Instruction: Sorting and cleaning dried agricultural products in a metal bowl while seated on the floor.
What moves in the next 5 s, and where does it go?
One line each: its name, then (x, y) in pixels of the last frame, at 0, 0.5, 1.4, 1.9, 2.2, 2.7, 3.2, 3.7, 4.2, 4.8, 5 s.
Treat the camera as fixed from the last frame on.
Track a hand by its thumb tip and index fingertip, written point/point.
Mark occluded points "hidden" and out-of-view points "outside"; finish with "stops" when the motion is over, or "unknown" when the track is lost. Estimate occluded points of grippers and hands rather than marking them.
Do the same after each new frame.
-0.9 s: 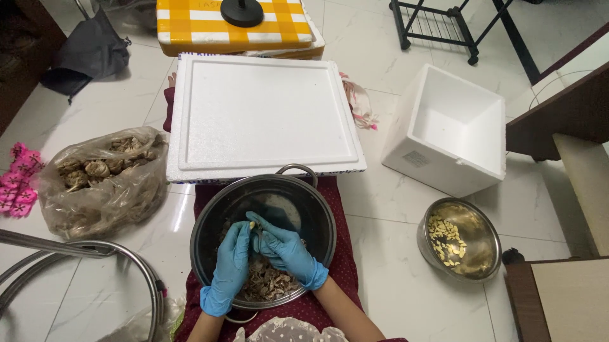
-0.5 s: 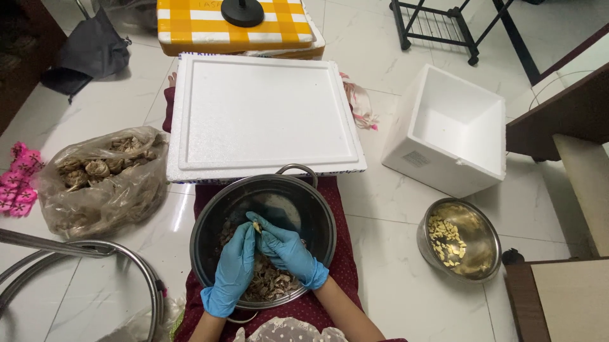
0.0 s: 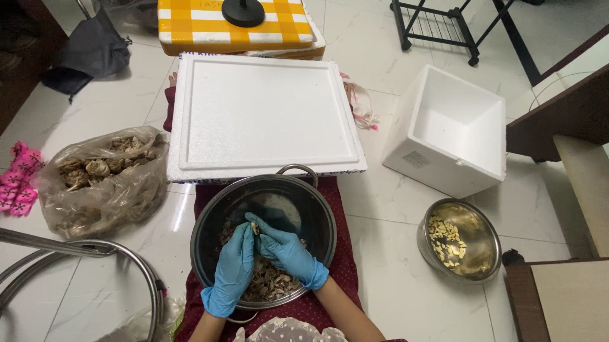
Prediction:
small garlic clove: (254, 228) (253, 228) (238, 231) (229, 232) (240, 234) (241, 233) stops
left hand: (249, 234)/(256, 224) (249, 233)/(256, 226) (253, 233)/(260, 235) (220, 225)/(232, 227) (232, 228)/(238, 223) (232, 230)/(233, 220) (237, 231)/(237, 220) (241, 230)/(243, 228) (242, 229)/(240, 221) stops
right hand: (260, 238)/(249, 216) (260, 240)/(247, 216) (259, 239)/(248, 220) (255, 243)/(251, 212) (250, 250)/(242, 227) (251, 249)/(243, 229) (254, 244)/(247, 227) (254, 243)/(248, 222) (256, 242)/(246, 224) (254, 246)/(248, 221) (253, 247)/(246, 222)

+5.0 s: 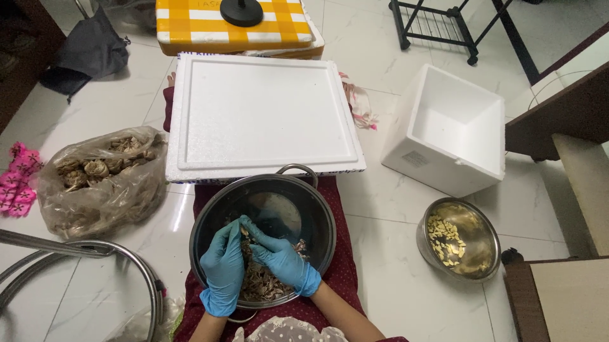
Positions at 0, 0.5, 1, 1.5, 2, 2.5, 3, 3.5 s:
right hand: (252, 247)/(245, 222) (252, 247)/(245, 227) (252, 249)/(243, 228) (252, 247)/(244, 228) (257, 242)/(246, 222) stops

